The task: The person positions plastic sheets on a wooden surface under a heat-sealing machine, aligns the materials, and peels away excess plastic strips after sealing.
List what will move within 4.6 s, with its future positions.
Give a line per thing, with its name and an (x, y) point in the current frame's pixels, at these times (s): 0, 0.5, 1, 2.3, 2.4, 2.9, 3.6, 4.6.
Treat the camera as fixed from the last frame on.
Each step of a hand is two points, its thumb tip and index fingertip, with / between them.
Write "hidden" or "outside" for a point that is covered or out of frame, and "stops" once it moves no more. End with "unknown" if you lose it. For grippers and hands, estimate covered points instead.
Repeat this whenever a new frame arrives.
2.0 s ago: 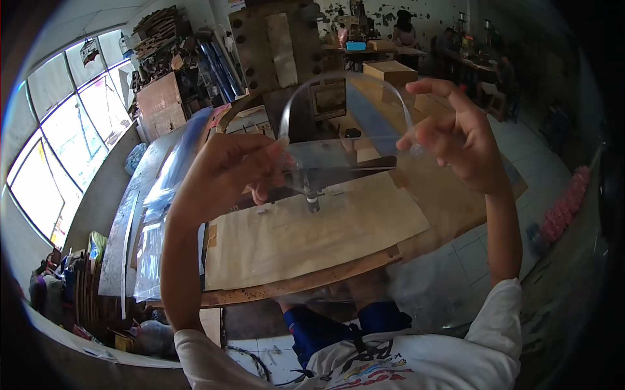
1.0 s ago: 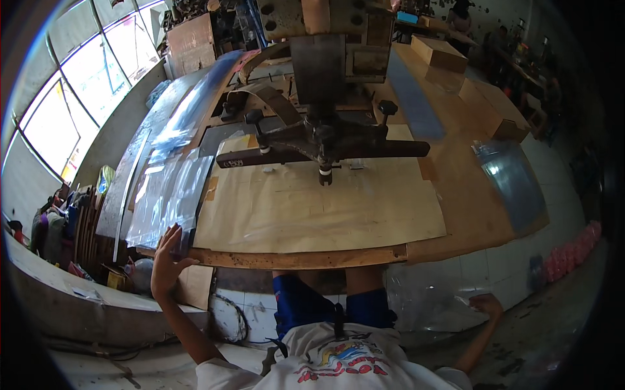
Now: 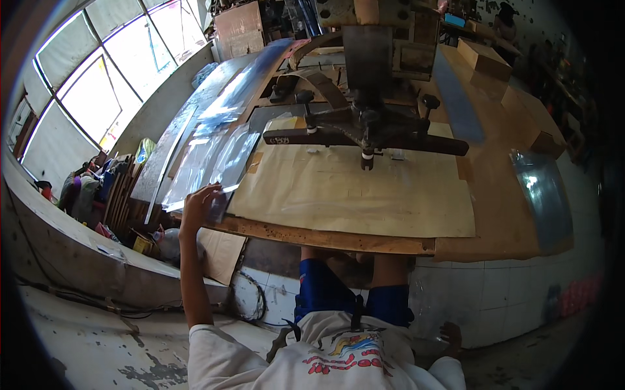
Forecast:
clear plastic bag with handle: (430, 314) (424, 338) (427, 333) (427, 333) (427, 333) hidden hidden hidden
clear plastic sheet: (215, 171) (210, 182) (243, 195) (345, 196) (348, 189) stops
left hand: (215, 190)/(218, 183) (174, 175)/(180, 169) (249, 181)/(270, 158) (302, 176)/(313, 164) (301, 170)/(311, 159) (301, 164)/(309, 150) (319, 171)/(315, 147) (318, 169)/(317, 146)
right hand: (452, 323)/(449, 324) (462, 325)/(460, 323) (489, 305)/(490, 301) (403, 169)/(403, 164) (405, 159)/(404, 152) (415, 171)/(406, 155) (403, 178)/(403, 157) (395, 175)/(400, 155)

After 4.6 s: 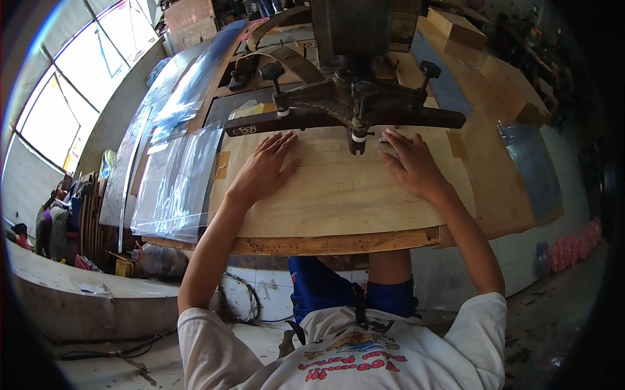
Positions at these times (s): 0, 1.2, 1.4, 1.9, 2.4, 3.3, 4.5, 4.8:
left hand: (297, 158)/(292, 131) (282, 160)/(283, 144) (281, 158)/(284, 142) (298, 180)/(299, 170) (308, 206)/(316, 188) (306, 191)/(306, 186) (303, 185)/(305, 180) (303, 185)/(304, 180)
right hand: (385, 155)/(387, 132) (392, 155)/(396, 144) (393, 155)/(397, 147) (389, 163)/(392, 157) (375, 212)/(374, 189) (365, 209)/(370, 196) (394, 176)/(395, 172) (389, 178)/(390, 174)

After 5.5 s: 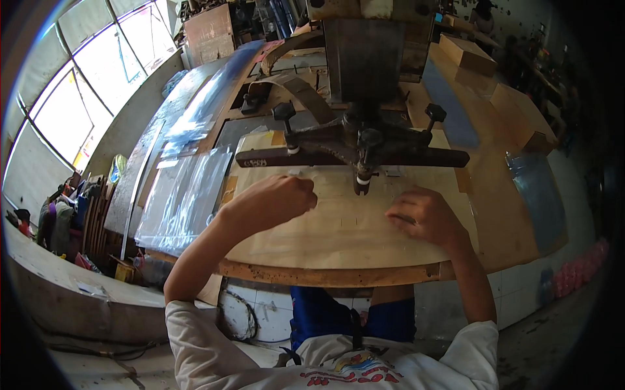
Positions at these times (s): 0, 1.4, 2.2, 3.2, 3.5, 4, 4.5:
narrow clear plastic strip: (352, 210) (347, 197) (345, 192) (343, 181) stops
left hand: (304, 205)/(306, 203) (308, 204)/(312, 199) (313, 198)/(316, 196) (302, 199)/(314, 188) (303, 193)/(312, 184) stops
right hand: (393, 217)/(393, 211) (381, 209)/(378, 203) (385, 207)/(375, 201) (384, 195)/(377, 189) (383, 195)/(378, 189) (380, 194)/(377, 186) (386, 193)/(379, 188)

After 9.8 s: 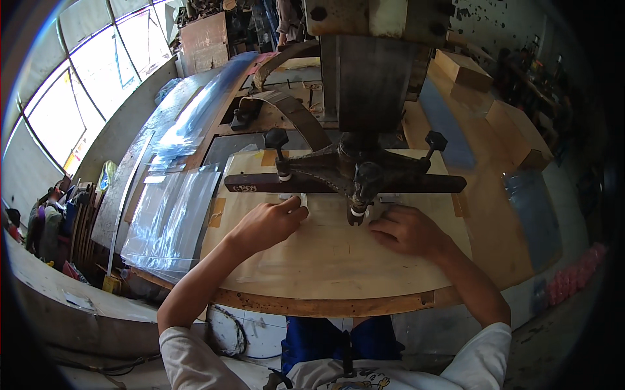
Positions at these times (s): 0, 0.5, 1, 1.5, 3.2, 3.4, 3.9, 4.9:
left hand: (294, 221)/(299, 213) (303, 258)/(299, 243) (299, 266)/(297, 244) stops
right hand: (375, 233)/(376, 226) (372, 257)/(373, 249) (372, 261)/(373, 254) (371, 259)/(375, 254) (372, 255)/(374, 251) stops

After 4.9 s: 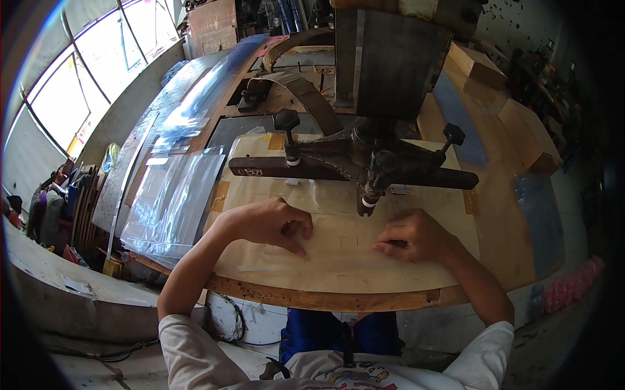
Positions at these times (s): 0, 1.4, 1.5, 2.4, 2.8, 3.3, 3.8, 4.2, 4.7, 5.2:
clear plastic sheet: (342, 228) (340, 228) (338, 224) (340, 222) (341, 221) (339, 217) stops
left hand: (304, 254)/(303, 233) (294, 203)/(297, 186) (296, 199)/(301, 182) (308, 192)/(302, 178) (306, 186)/(306, 173) (305, 183)/(311, 168) (293, 179)/(306, 163) (289, 178)/(305, 162) (290, 180)/(306, 165) (293, 182)/(304, 170)
right hand: (379, 246)/(381, 242) (379, 212)/(386, 209) (381, 205)/(388, 204) (383, 199)/(391, 199) (386, 191)/(388, 183) (384, 192)/(382, 178) stops

